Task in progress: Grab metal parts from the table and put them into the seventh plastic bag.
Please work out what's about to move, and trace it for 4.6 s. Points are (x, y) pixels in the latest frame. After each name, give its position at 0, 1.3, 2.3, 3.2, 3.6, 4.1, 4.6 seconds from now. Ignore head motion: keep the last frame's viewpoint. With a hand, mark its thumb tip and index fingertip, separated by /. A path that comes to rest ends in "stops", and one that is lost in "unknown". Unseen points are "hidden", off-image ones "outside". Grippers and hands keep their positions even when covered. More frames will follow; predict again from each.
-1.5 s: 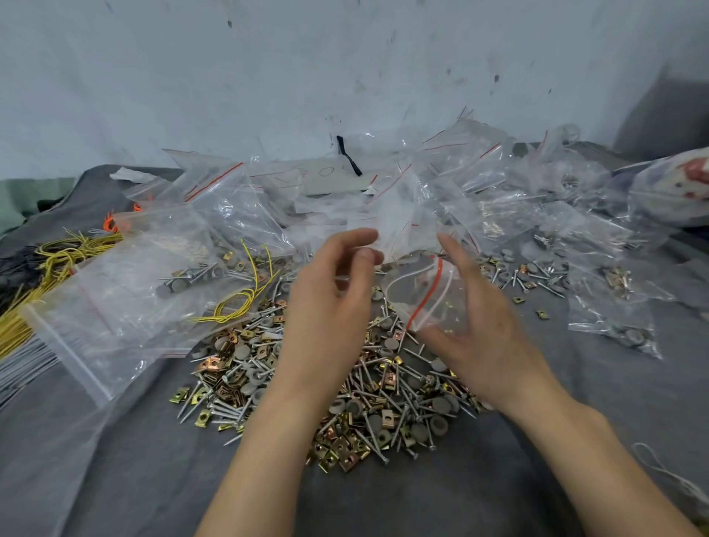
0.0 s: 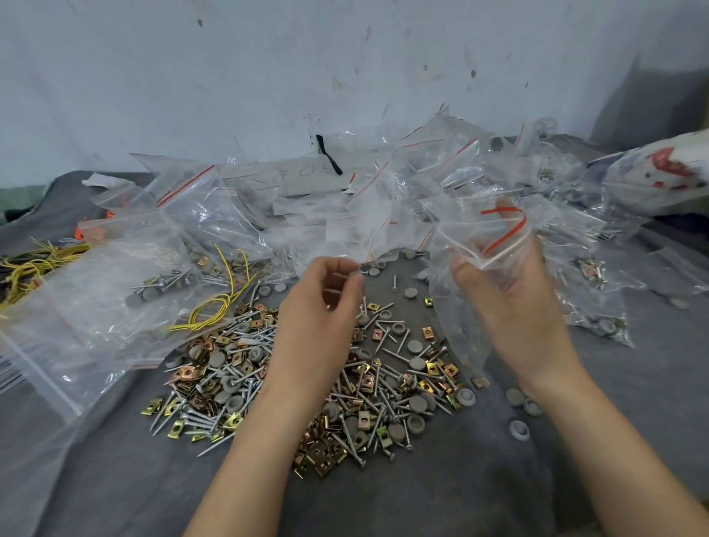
clear zip bag with red stripe: (474, 277) (416, 287) (450, 280) (424, 283) stops
left hand: (362, 274)/(363, 270) (338, 256)/(341, 226) (399, 321)/(392, 314) (348, 241)/(353, 224) (344, 330)/(352, 318) (355, 353)/(358, 335) (339, 338)/(353, 331)
right hand: (448, 261)/(473, 208) (394, 308)/(430, 223) (426, 286)/(464, 212) (400, 306)/(436, 222) (399, 305)/(436, 220) stops

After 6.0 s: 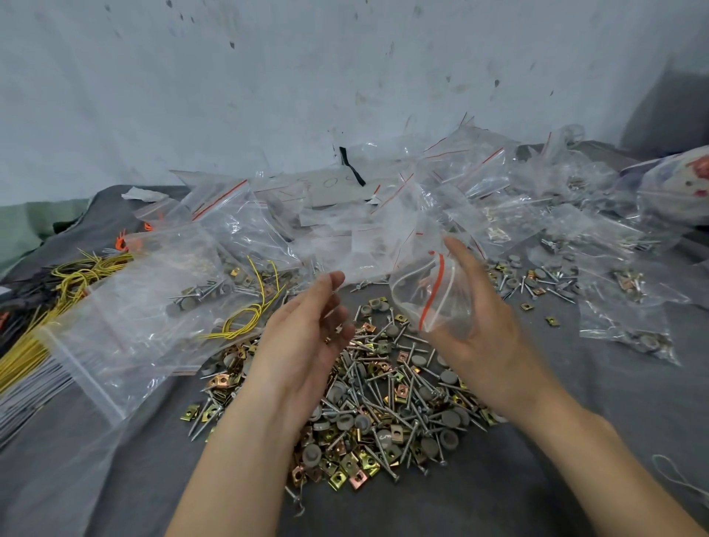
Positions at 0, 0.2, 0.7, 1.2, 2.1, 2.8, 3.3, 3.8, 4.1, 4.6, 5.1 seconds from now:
clear zip bag with red stripe: (430, 297) (444, 291) (462, 303) (462, 304) (472, 298) (441, 298) (454, 297) (466, 297) (468, 295) (461, 295) (456, 295)
left hand: (329, 278)/(348, 279) (339, 261)/(350, 261) (445, 231)/(452, 231) (398, 233)/(409, 232) (392, 368)/(384, 359) (379, 250)/(392, 246) (390, 232)/(395, 215) (400, 370)/(435, 355) (405, 369)/(431, 340) (405, 365)/(420, 344) (420, 366)/(419, 357)
right hand: (424, 326)/(441, 237) (424, 307)/(449, 230) (439, 290)/(443, 251) (446, 289)/(447, 249) (453, 283)/(456, 259) (420, 304)/(427, 250) (434, 301)/(443, 247) (449, 293)/(448, 257) (447, 290)/(450, 256) (442, 289)/(445, 257) (438, 288)/(438, 255)

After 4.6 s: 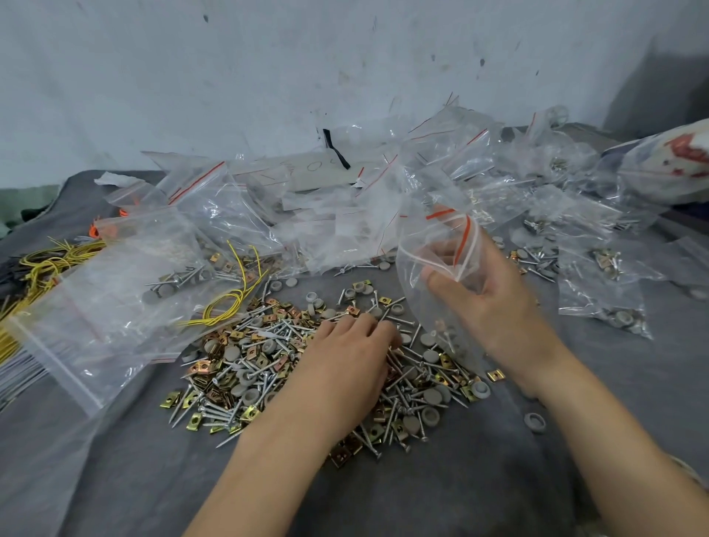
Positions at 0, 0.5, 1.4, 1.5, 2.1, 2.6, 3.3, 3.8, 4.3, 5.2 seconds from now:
clear zip bag with red stripe: (440, 272) (435, 273) (419, 275) (422, 275) (438, 276) (439, 276) (418, 275) (422, 277) (437, 274) (455, 273)
left hand: (387, 345)/(402, 325) (402, 347)/(402, 337) (371, 230)/(381, 208) (359, 240)/(366, 219) (394, 350)/(422, 330) (391, 346)/(400, 333) (390, 242)/(398, 239) (349, 232)/(360, 220) (396, 345)/(421, 323) (395, 336)/(399, 325)
right hand: (421, 268)/(424, 235) (418, 267)/(417, 233) (398, 290)/(411, 220) (401, 289)/(412, 218) (420, 276)/(423, 216) (419, 272)/(424, 222) (395, 292)/(403, 222) (402, 287)/(413, 218) (419, 277)/(428, 214) (433, 260)/(436, 210)

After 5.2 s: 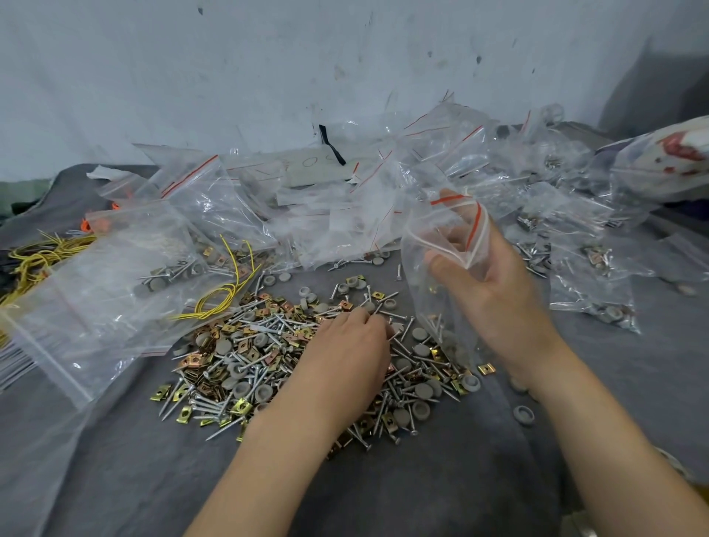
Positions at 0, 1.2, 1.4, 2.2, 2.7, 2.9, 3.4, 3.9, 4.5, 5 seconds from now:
clear zip bag with red stripe: (445, 266) (449, 265) (448, 265) (424, 262) (430, 262) (431, 261) (436, 263) (445, 261) (473, 258) (497, 255)
left hand: (386, 329)/(391, 319) (339, 268)/(356, 265) (326, 248)/(348, 236) (352, 240)/(365, 229) (357, 384)/(384, 328) (364, 352)/(380, 329) (374, 324)/(380, 312) (388, 332)/(383, 317) (451, 199)/(465, 166) (418, 233)/(430, 221)
right hand: (424, 253)/(427, 203) (428, 247)/(433, 199) (426, 247)/(433, 198) (400, 262)/(414, 200) (411, 262)/(421, 199) (410, 262)/(424, 198) (417, 260)/(428, 198) (425, 255)/(435, 198) (444, 266)/(463, 199) (476, 253)/(494, 192)

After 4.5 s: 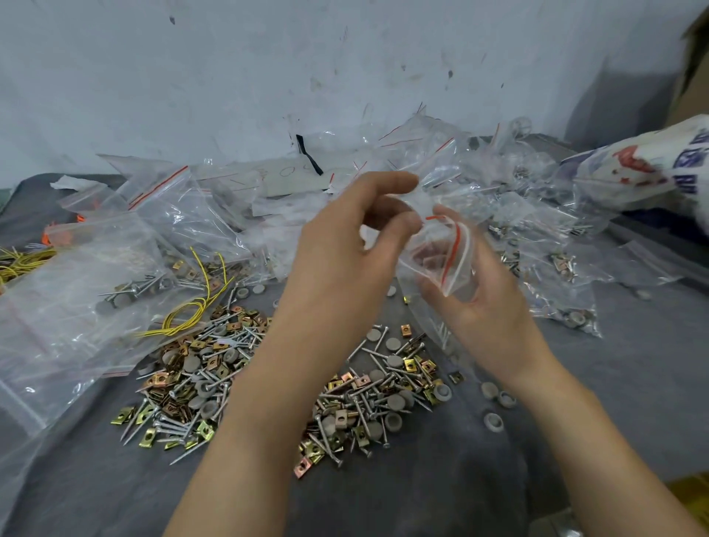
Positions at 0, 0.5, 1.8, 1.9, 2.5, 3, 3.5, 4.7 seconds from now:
clear zip bag with red stripe: (439, 269) (462, 266) (447, 270) (447, 271) (429, 271) (423, 272) (407, 279) (444, 269)
small brass clip nut: hidden hidden hidden hidden hidden (348, 277) (370, 247) hidden
left hand: (414, 213)/(425, 181) (387, 245)/(399, 232) (317, 215)/(320, 205) (305, 264)/(307, 258) (325, 299)/(332, 298) (339, 280)/(350, 271) (359, 240)/(373, 238) (350, 300)/(369, 293)
right hand: (411, 278)/(428, 212) (442, 265)/(458, 205) (431, 280)/(443, 211) (430, 279)/(444, 210) (416, 280)/(428, 214) (409, 282)/(421, 214) (388, 292)/(400, 226) (426, 280)/(444, 210)

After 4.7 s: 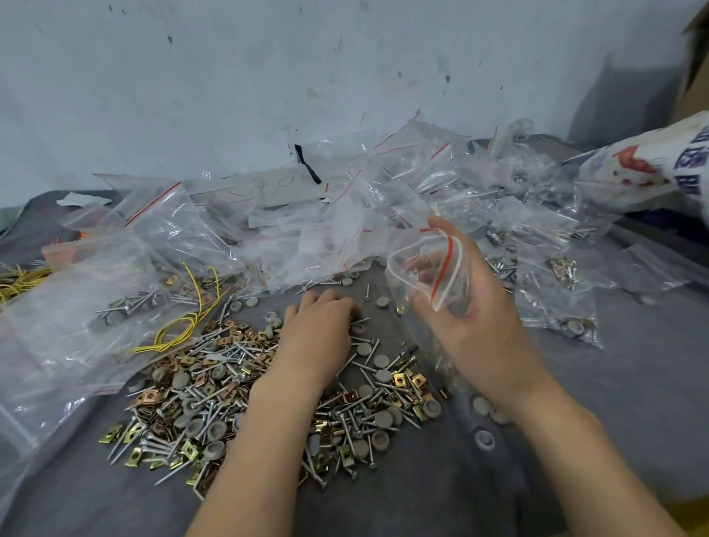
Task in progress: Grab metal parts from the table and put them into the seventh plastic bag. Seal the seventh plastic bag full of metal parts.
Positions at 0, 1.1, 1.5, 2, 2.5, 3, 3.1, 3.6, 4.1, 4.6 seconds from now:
clear zip bag with red stripe: (427, 282) (389, 293) (388, 296) (379, 294) (377, 293) (379, 287) (381, 286) (397, 281) (383, 234) (363, 253)
left hand: (341, 313)/(361, 304) (353, 252)/(377, 239) (294, 278)/(306, 261) (325, 372)/(331, 356) (312, 320)/(316, 327) (352, 244)/(363, 225) (355, 247)/(366, 228) (313, 241)/(327, 228) (335, 254)/(346, 255) (315, 258)/(325, 268)
right hand: (409, 295)/(425, 222) (369, 314)/(381, 241) (368, 310)/(382, 237) (364, 309)/(373, 238) (360, 308)/(373, 237) (355, 306)/(368, 232) (356, 303)/(371, 229) (379, 252)/(376, 213) (385, 220)/(373, 219) (419, 205)/(401, 208)

